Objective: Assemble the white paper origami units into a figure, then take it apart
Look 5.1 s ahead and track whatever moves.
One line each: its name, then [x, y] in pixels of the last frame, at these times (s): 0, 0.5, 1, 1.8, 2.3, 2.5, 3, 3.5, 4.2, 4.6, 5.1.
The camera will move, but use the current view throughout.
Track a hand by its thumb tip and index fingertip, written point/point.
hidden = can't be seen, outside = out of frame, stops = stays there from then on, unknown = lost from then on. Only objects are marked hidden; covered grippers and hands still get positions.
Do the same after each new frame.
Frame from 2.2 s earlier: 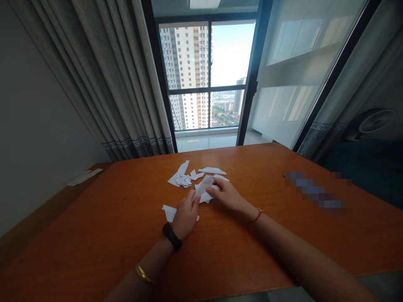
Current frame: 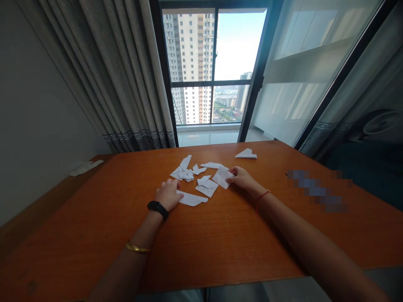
square white origami unit: [222, 177] [198, 186] [187, 181] hidden hidden hidden hidden hidden hidden hidden hidden
square white origami unit: [207, 189] [207, 189] [212, 181] [197, 184] [169, 177] [164, 177] [162, 175] [162, 176] [161, 175] [164, 176] [181, 179]
square white origami unit: [176, 174] [176, 174] [176, 174] [176, 174] hidden hidden hidden hidden [182, 186] [192, 177] [205, 176]
long white origami unit: [185, 163] [185, 163] [185, 163] [185, 163] [185, 163] [185, 163] [185, 163] [185, 165] [179, 172] [189, 181] [189, 181]
V-shaped white origami unit: [186, 175] [186, 175] [186, 175] [186, 175] [186, 175] [186, 175] [179, 174] hidden hidden [203, 181] [203, 181]
left hand: [183, 193]/[181, 188] [199, 185]/[199, 184] [188, 184]/[187, 180] [189, 180]/[199, 180] [167, 178]/[171, 174] [160, 178]/[165, 174] [158, 177]/[162, 173] [159, 177]/[162, 175] [158, 176]/[161, 175] [160, 176]/[162, 174] [178, 177]/[180, 174]
right hand: [226, 180]/[228, 174] [208, 185]/[208, 184] [216, 179]/[216, 174] [209, 194]/[200, 192] [205, 174]/[203, 176] [195, 170]/[192, 170] [176, 180]/[184, 171] [179, 182]/[181, 175] [184, 186]/[187, 173] [192, 170]/[189, 160] [202, 167]/[199, 162]

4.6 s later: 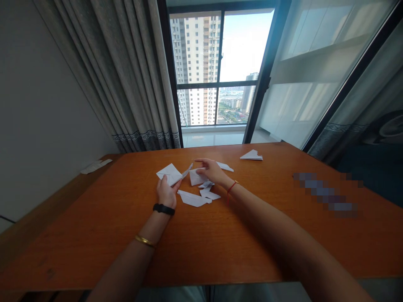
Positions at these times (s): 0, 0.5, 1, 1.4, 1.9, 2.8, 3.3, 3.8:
square white origami unit: [169, 174] [186, 178] hidden hidden hidden hidden hidden hidden
square white origami unit: [197, 177] [211, 175] [212, 192] [223, 195] [225, 189] [217, 196] [255, 165] [261, 168]
long white origami unit: [193, 199] [193, 199] [193, 199] [193, 199] [193, 199] [193, 199] [193, 199] [173, 190]
left hand: [166, 175]/[168, 173] [184, 177]/[185, 174] [208, 189]/[208, 183] [216, 200]/[211, 184] [212, 203]/[211, 187] [211, 202]/[211, 196] [206, 193]/[203, 185] [191, 187]/[195, 186]
right hand: [197, 170]/[194, 161] [207, 167]/[204, 163] [212, 182]/[212, 174] [222, 192]/[224, 193] [224, 192]/[229, 190] [219, 199]/[224, 203] [257, 163]/[262, 166] [230, 161]/[230, 161]

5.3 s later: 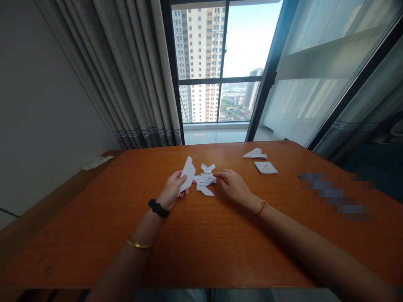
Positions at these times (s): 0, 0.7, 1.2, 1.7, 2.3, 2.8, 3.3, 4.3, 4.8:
long white origami unit: [200, 179] [213, 185] [209, 205] [211, 204] [212, 203] [215, 203] [274, 186] [276, 183] [276, 183]
V-shaped white origami unit: [204, 190] [204, 190] [204, 190] [204, 190] [204, 190] [204, 190] [204, 190] [209, 195] [208, 205]
V-shaped white origami unit: [208, 180] [208, 180] [208, 180] [208, 180] [208, 180] [208, 180] [208, 180] [214, 181] [227, 179]
left hand: [190, 176]/[189, 175] [190, 184]/[192, 180] [212, 213]/[211, 206] [209, 206]/[206, 206] [210, 204]/[208, 205] [212, 201]/[210, 206] [211, 199]/[211, 197] [205, 194]/[203, 187] [204, 203]/[201, 202]
right hand: [218, 178]/[212, 178] [219, 179]/[220, 180] [215, 205]/[214, 201] [214, 203]/[215, 205] [214, 202]/[216, 204] [216, 200]/[216, 201] [273, 179]/[276, 180] [212, 182]/[217, 181] [223, 183]/[229, 181]

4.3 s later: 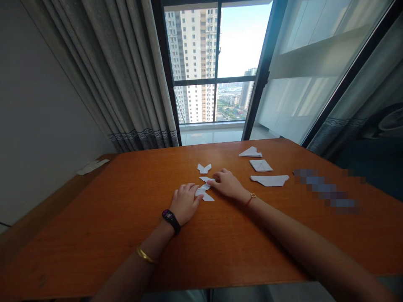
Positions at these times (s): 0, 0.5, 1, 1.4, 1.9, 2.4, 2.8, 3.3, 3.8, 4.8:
V-shaped white origami unit: [205, 195] [203, 205] [195, 183] [191, 183] [202, 191] hidden hidden hidden hidden hidden
V-shaped white origami unit: [208, 181] [218, 178] [200, 182] [195, 184] hidden hidden hidden hidden hidden hidden
V-shaped white origami unit: [204, 169] [204, 169] [204, 169] [202, 173] [209, 193] [204, 185] [205, 194] [206, 192] [207, 191] [288, 205]
left hand: [202, 195]/[200, 187] [201, 204]/[198, 202] [195, 180]/[188, 179] [194, 181]/[188, 181] [203, 188]/[198, 188] [201, 188]/[196, 188] [205, 197]/[203, 186] [203, 200]/[192, 178] [210, 198]/[204, 185] [206, 192]/[208, 191]
right hand: [209, 182]/[213, 181] [219, 182]/[225, 181] [207, 191]/[205, 185] [204, 176]/[204, 173] [210, 200]/[214, 191] [213, 196]/[210, 174] [208, 197]/[209, 198] [209, 197]/[211, 195] [209, 195]/[211, 195] [289, 210]/[294, 209]

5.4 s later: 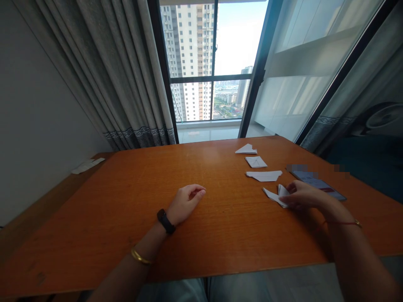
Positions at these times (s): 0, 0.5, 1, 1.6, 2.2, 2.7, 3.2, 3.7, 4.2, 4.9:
left hand: [205, 192]/[207, 192] [205, 193]/[207, 192] [209, 203]/[204, 208] [207, 207]/[202, 213] stops
right hand: [279, 198]/[284, 192] [269, 183]/[281, 170] [211, 200]/[217, 205] [209, 205]/[215, 210] stops

